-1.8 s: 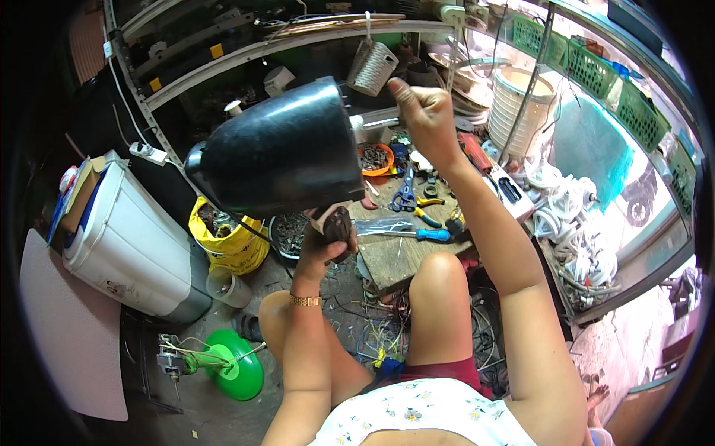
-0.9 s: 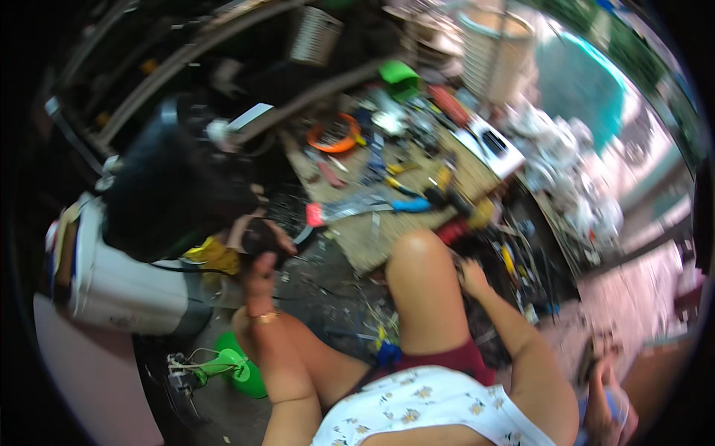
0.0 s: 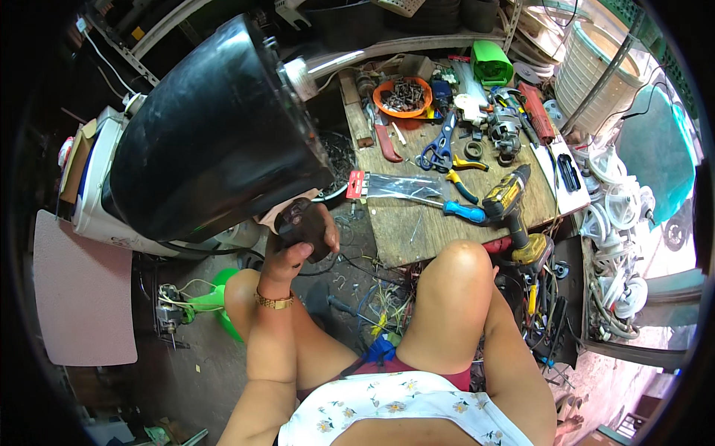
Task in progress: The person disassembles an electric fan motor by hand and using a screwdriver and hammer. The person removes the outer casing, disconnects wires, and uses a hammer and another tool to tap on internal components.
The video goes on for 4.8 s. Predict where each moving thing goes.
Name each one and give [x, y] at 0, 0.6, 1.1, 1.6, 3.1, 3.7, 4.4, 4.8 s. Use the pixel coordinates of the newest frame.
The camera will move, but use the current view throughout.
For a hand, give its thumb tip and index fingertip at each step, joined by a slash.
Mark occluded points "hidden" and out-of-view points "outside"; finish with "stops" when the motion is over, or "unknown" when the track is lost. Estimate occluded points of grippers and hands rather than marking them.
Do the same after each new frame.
black fan motor housing with cord: [218, 139] [380, 164] [404, 162] [378, 176] [386, 177] stops
left hand: [307, 251]/[325, 223] [421, 276]/[437, 256] [439, 230]/[447, 225] [415, 215]/[431, 220] [375, 137]/[367, 108] [342, 130]/[350, 126] [350, 124]/[360, 115] [393, 190]/[380, 118]
right hand: [482, 274]/[489, 267] [494, 288]/[499, 280] [524, 319]/[527, 310] [347, 218]/[372, 204] [458, 253]/[455, 240] [375, 170]/[369, 151] [371, 156]/[377, 147] [519, 172]/[518, 161]

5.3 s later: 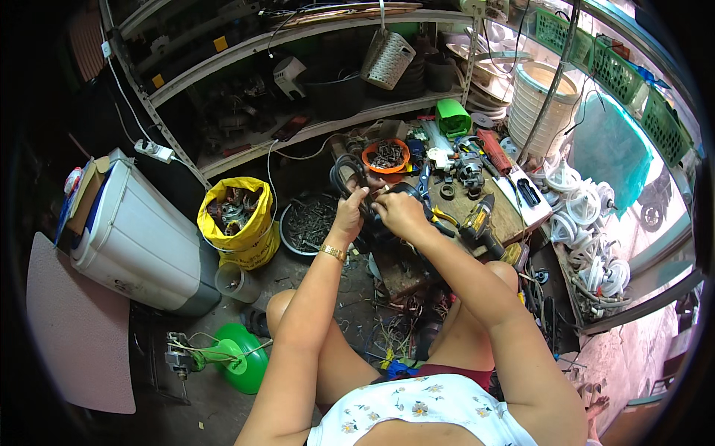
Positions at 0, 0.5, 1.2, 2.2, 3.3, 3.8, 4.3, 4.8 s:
black fan motor housing with cord: [407, 198] [407, 198] [407, 198] [407, 198] [407, 198] [407, 198] [398, 207] [391, 213]
left hand: [365, 188]/[368, 171] [391, 227]/[385, 187] [336, 191]/[334, 188] [327, 208]/[317, 196] [344, 204]/[340, 194] [374, 225]/[369, 218] [386, 225]/[378, 216] [334, 210]/[333, 216]
right hand: [374, 206]/[379, 206] [403, 211]/[401, 206] [384, 246]/[383, 246] [334, 223]/[346, 199] [343, 189]/[345, 177] [334, 221]/[334, 200] [361, 209]/[363, 192] [412, 242]/[435, 203]

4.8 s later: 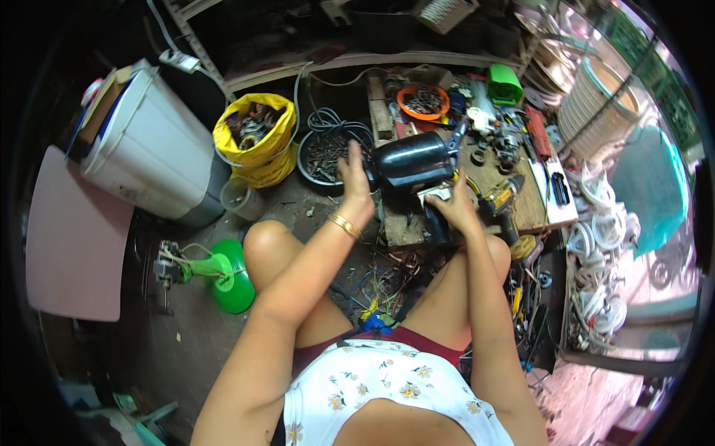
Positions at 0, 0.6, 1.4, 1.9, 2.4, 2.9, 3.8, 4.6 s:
black fan motor housing with cord: [413, 162] [414, 163] [141, 267] [205, 361] [203, 320] [203, 312] [207, 304] [207, 304]
blue-handled screwdriver: [458, 221] [458, 221] [458, 221] [458, 221] [458, 221] [453, 219] [529, 209] hidden
pack of black cable ties: hidden hidden [392, 178] [392, 178] [392, 178] [392, 178] [405, 178] [432, 134]
blue-handled scissors: [456, 139] [456, 139] [456, 139] [456, 139] [456, 139] [456, 139] [456, 139] [454, 159]
left hand: [352, 143]/[352, 150] [435, 191]/[429, 195] [194, 318]/[184, 304] [219, 358]/[219, 358] [208, 301]/[215, 306] [202, 294]/[214, 297] [397, 194]/[408, 173] [449, 194]/[469, 185]
right hand: [426, 198]/[462, 166] [426, 202]/[452, 172] [355, 187]/[358, 124] [496, 167]/[495, 153] [505, 206]/[505, 197] [459, 225]/[451, 211] [524, 211]/[534, 196] [501, 139]/[524, 134]

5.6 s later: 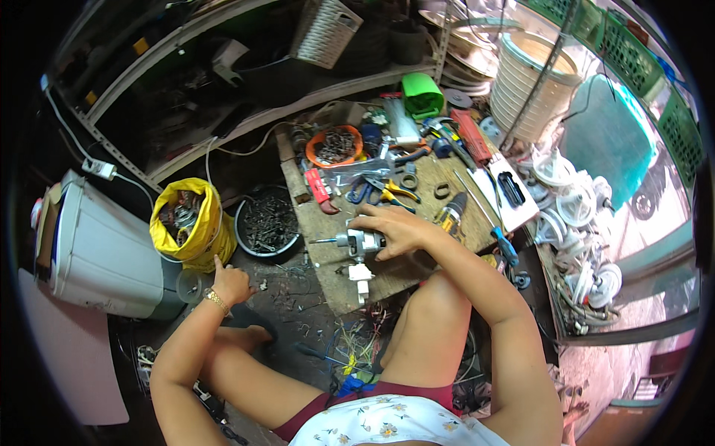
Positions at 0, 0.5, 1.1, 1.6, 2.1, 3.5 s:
left hand: [258, 293]/[248, 274] [262, 202]/[258, 186] [244, 158]/[242, 154] [238, 154]/[236, 153] [214, 139]/[212, 147] [203, 128]/[210, 117]
right hand: [380, 258]/[351, 224] [364, 221]/[347, 197] [308, 121]/[307, 120] [372, 83]/[359, 75] [556, 56]/[554, 44] unknown

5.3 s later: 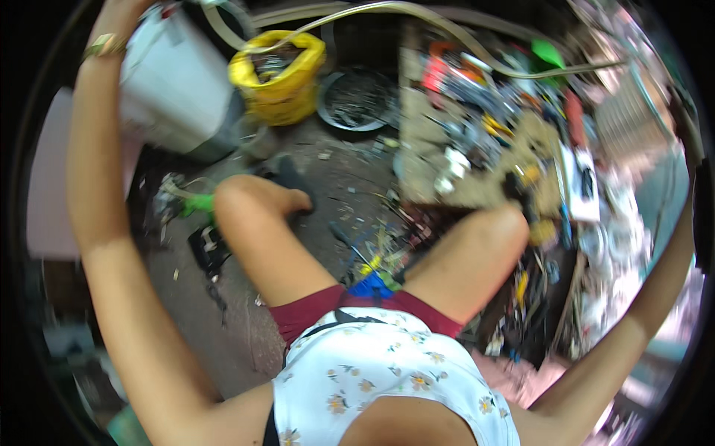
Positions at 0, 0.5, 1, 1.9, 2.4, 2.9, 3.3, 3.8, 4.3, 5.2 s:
red-handled soldering iron with cord: hidden hidden [213, 35] outside [687, 164] [384, 39] [287, 52] [304, 162] [287, 158] [286, 161]
translucent plastic cup: [256, 139] [256, 139] [256, 139] [256, 139] [256, 139] [256, 139] [263, 137] [270, 147] [228, 167] [233, 156]

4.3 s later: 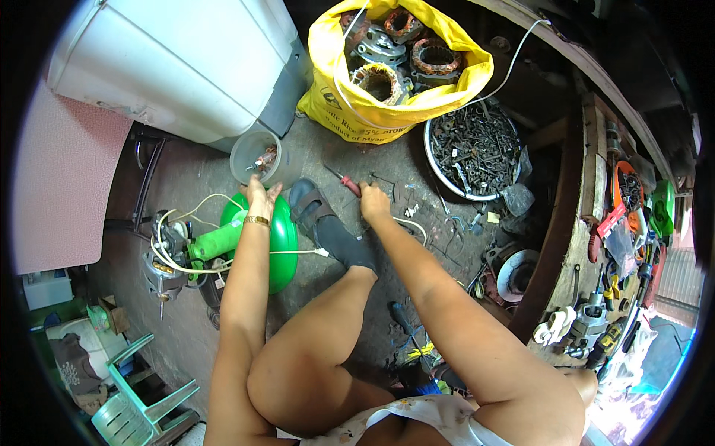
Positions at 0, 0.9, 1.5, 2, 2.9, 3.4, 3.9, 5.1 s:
blue-handled screwdriver: [602, 372] [602, 372] [602, 372] [606, 353] [607, 332] stops
silver fan motor with white bracket: [588, 324] [588, 324] [584, 320] [573, 323] [567, 309] [573, 306] [575, 323] [576, 328]
red-handled soldering iron with cord: [350, 184] [358, 205] stops
translucent plastic cup: [256, 157] [276, 174] stops
yellow and black cordless drill: [607, 342] [607, 342] [607, 342] [607, 342] [603, 337] [628, 338] [615, 405] [607, 379]
left hand: [257, 172]/[249, 179] [318, 121]/[315, 93] [580, 330]/[603, 292] [574, 329]/[590, 296] [577, 299]/[579, 272] [581, 296]/[589, 273] [581, 323]/[585, 302] [579, 329]/[587, 310]
right hand: [366, 191]/[363, 187] [588, 364]/[598, 358] [580, 351]/[609, 334] [599, 360]/[612, 355] [585, 343]/[611, 327] [612, 336]/[633, 319] [603, 396]/[605, 379] [595, 375]/[586, 364]

